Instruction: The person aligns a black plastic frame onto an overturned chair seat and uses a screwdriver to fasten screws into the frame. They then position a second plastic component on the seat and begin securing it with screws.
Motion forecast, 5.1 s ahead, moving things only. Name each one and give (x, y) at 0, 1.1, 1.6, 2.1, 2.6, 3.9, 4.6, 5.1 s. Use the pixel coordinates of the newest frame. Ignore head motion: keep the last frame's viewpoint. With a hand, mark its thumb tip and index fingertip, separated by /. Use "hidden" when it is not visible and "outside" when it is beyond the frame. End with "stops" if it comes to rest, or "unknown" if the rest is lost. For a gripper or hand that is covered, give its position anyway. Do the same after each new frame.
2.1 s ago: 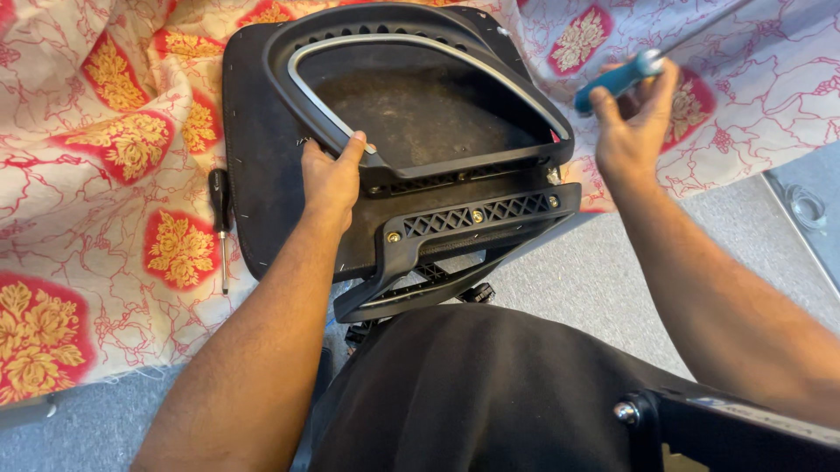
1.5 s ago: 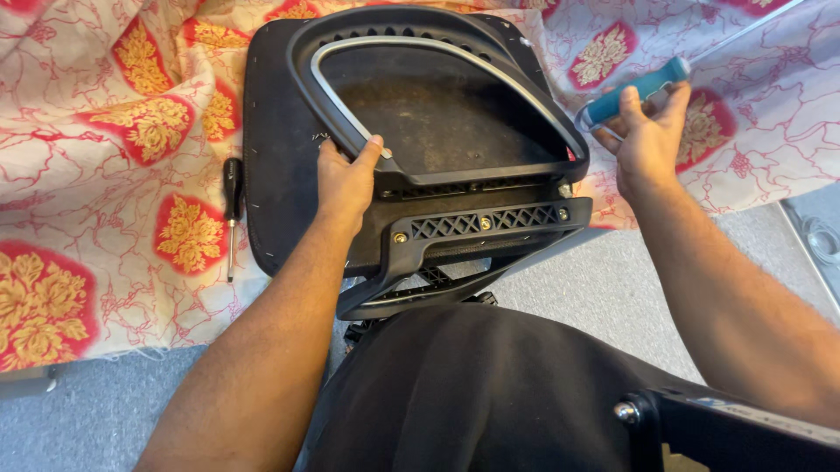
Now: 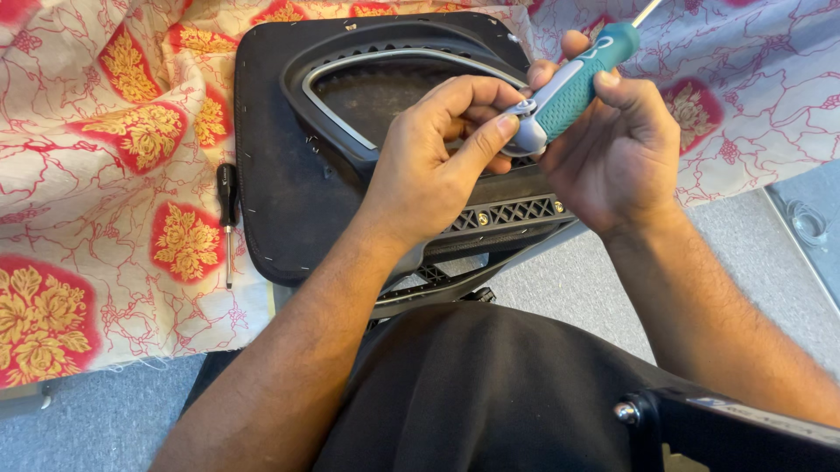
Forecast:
teal-handled screwdriver: (580, 81) (521, 126) (461, 177) (389, 150) (431, 176) (541, 170) (587, 221) (551, 212)
black plastic armrest frame with silver trim: (413, 100) (413, 100) (413, 100) (413, 100) (413, 100) (446, 60) (531, 116) (464, 123)
left hand: (511, 119)/(522, 101) (518, 154)/(459, 141) (462, 131)/(469, 143) (383, 117)/(389, 135) (446, 146)/(440, 170) (386, 40)/outside (448, 155)/(488, 151) (383, 147)/(390, 85)
right hand: (608, 77)/(577, 48) (526, 132)/(501, 109) (473, 171)/(454, 152) (449, 206)/(468, 171) (457, 210)/(472, 189) (514, 192)/(520, 186) (618, 177)/(577, 181) (548, 189)/(538, 202)

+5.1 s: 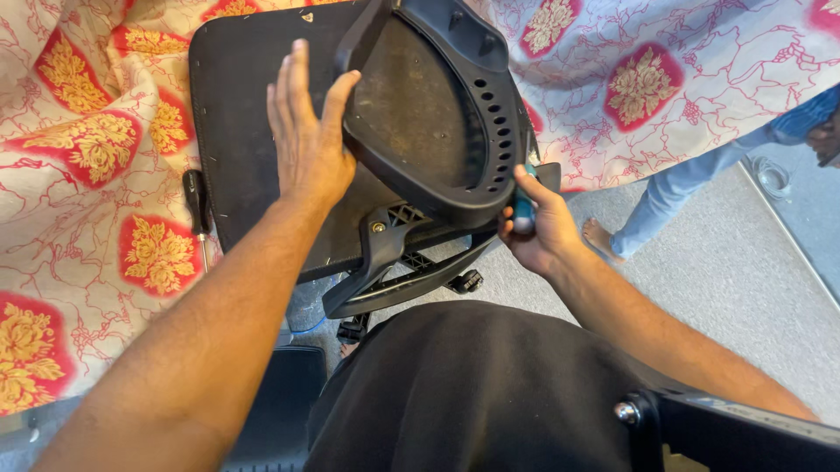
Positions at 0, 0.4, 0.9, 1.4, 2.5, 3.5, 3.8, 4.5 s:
teal-handled screwdriver: (525, 194) (492, 142) (513, 91) (526, 71) (494, 151) (474, 127) stops
black plastic armrest frame with silver trim: (430, 108) (400, 85) (415, 70) (420, 68) (412, 65) (402, 67) stops
left hand: (350, 138)/(351, 72) (343, 137)/(333, 125) (376, 142)/(341, 142) (388, 161)/(373, 158) (292, 140)/(292, 138) (362, 138)/(369, 125) stops
right hand: (520, 171)/(513, 185) (472, 137)/(478, 145) (493, 120)/(504, 102) (513, 103)/(514, 80) (477, 179)/(487, 157) (473, 160)/(479, 121) stops

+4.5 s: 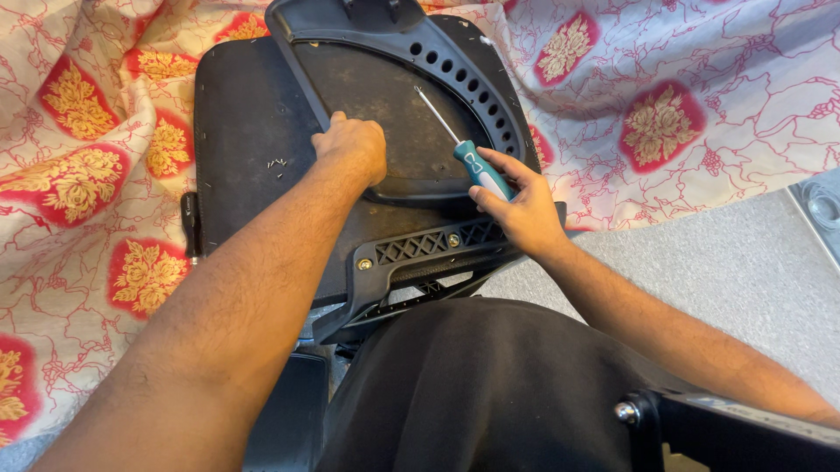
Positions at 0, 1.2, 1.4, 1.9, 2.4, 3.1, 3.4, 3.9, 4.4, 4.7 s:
teal-handled screwdriver: (471, 159) (477, 111) (463, 109) (413, 104) (407, 111) (393, 116) (390, 117) (385, 114) (391, 108) (388, 103)
left hand: (367, 171)/(367, 153) (347, 159)/(309, 161) (354, 157)/(338, 160) (369, 178)/(350, 163) stops
right hand: (472, 193)/(476, 151) (477, 113)/(505, 67) (450, 93)/(462, 72) (406, 94)/(419, 60) (400, 106)/(413, 64) (390, 119)/(380, 37) (386, 122)/(388, 48) (383, 120)/(376, 48) (384, 120)/(375, 38) (380, 114)/(365, 32)

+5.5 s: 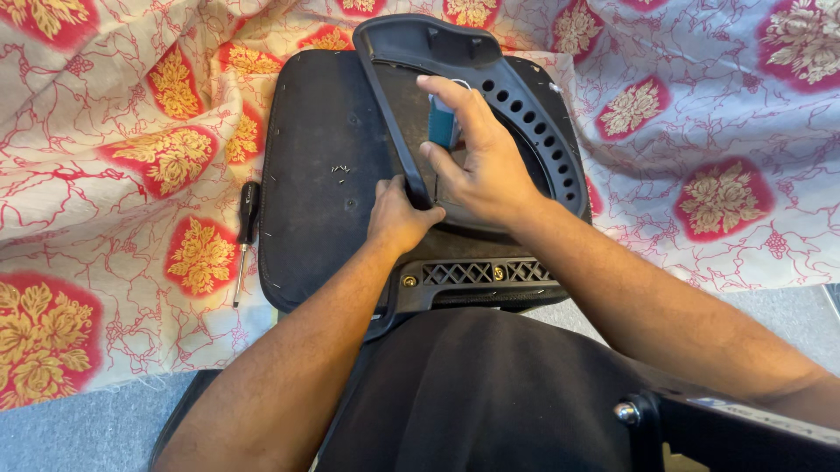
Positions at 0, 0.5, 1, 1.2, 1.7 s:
teal-handled screwdriver: (441, 134) (457, 139) (448, 150) (434, 150) (442, 150)
left hand: (443, 213)/(411, 187) (448, 212)/(429, 189) stops
right hand: (429, 150)/(423, 81) (454, 149)/(454, 78) (433, 176)/(431, 115) (423, 177)/(422, 123) (439, 173)/(446, 116)

